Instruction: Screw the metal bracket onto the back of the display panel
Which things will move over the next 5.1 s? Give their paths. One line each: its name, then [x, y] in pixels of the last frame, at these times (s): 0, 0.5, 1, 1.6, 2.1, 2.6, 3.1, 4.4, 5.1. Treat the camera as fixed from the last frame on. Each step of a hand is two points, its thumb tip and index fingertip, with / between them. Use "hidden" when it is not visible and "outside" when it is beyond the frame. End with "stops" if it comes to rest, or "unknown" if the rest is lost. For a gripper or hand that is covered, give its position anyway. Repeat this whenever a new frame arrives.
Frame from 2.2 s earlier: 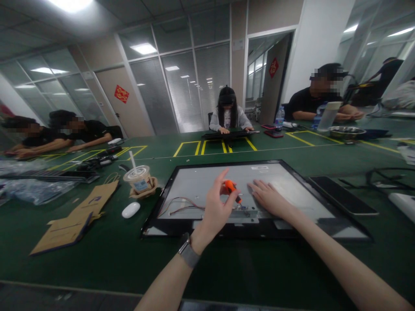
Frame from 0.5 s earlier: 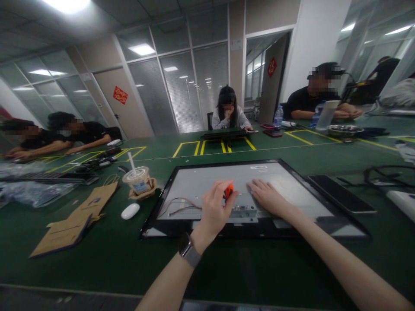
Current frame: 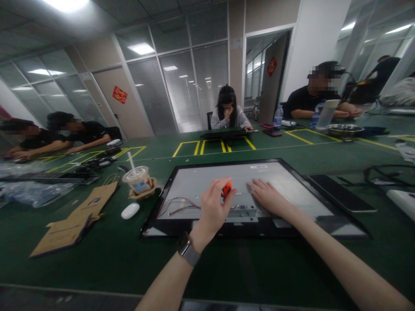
left hand: [233, 191]/[231, 180] [232, 188]/[232, 177] [225, 186]/[228, 175] [229, 188]/[229, 177] stops
right hand: [254, 192]/[247, 184] [254, 192]/[247, 184] [254, 191]/[247, 184] [249, 191]/[242, 191] [251, 215]/[242, 207] [248, 219]/[242, 216] [244, 219]/[242, 218] [242, 203]/[238, 208] [253, 212]/[248, 214]

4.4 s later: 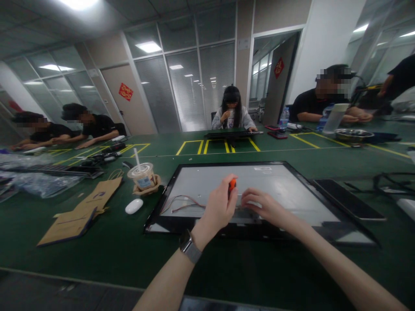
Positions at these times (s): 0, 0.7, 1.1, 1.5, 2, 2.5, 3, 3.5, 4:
right hand: [246, 204]/[242, 209] [258, 213]/[252, 215] [254, 213]/[250, 219] [254, 211]/[252, 220] [257, 213]/[251, 218] [260, 214]/[252, 220] [259, 217]/[250, 219] [263, 205]/[255, 200] [265, 203]/[258, 194]

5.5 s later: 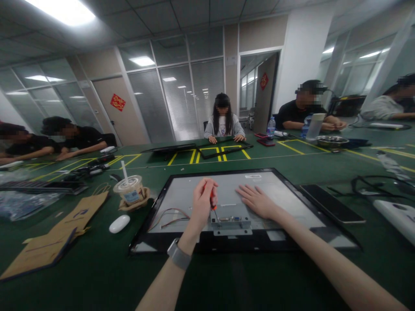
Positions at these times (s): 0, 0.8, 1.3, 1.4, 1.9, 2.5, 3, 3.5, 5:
orange and black screwdriver: [213, 200] [203, 201] [212, 203] [209, 205] [205, 204] [203, 206] [212, 202] [215, 202] [209, 203]
left hand: [213, 179]/[216, 188] [206, 183]/[203, 191] [212, 187]/[218, 192] [211, 187]/[215, 192] [201, 184]/[209, 191] [207, 185]/[201, 195] [211, 189]/[215, 189] [216, 191]/[217, 188] [204, 185]/[209, 186]

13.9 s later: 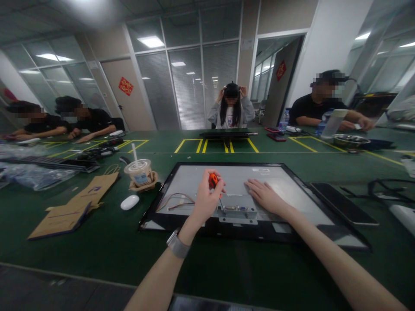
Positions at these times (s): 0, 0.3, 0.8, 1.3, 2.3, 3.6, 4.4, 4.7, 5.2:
left hand: [223, 181]/[220, 178] [223, 179]/[221, 177] [213, 173]/[219, 176] [213, 172]/[219, 176] [212, 171]/[218, 172] [214, 173]/[218, 172] stops

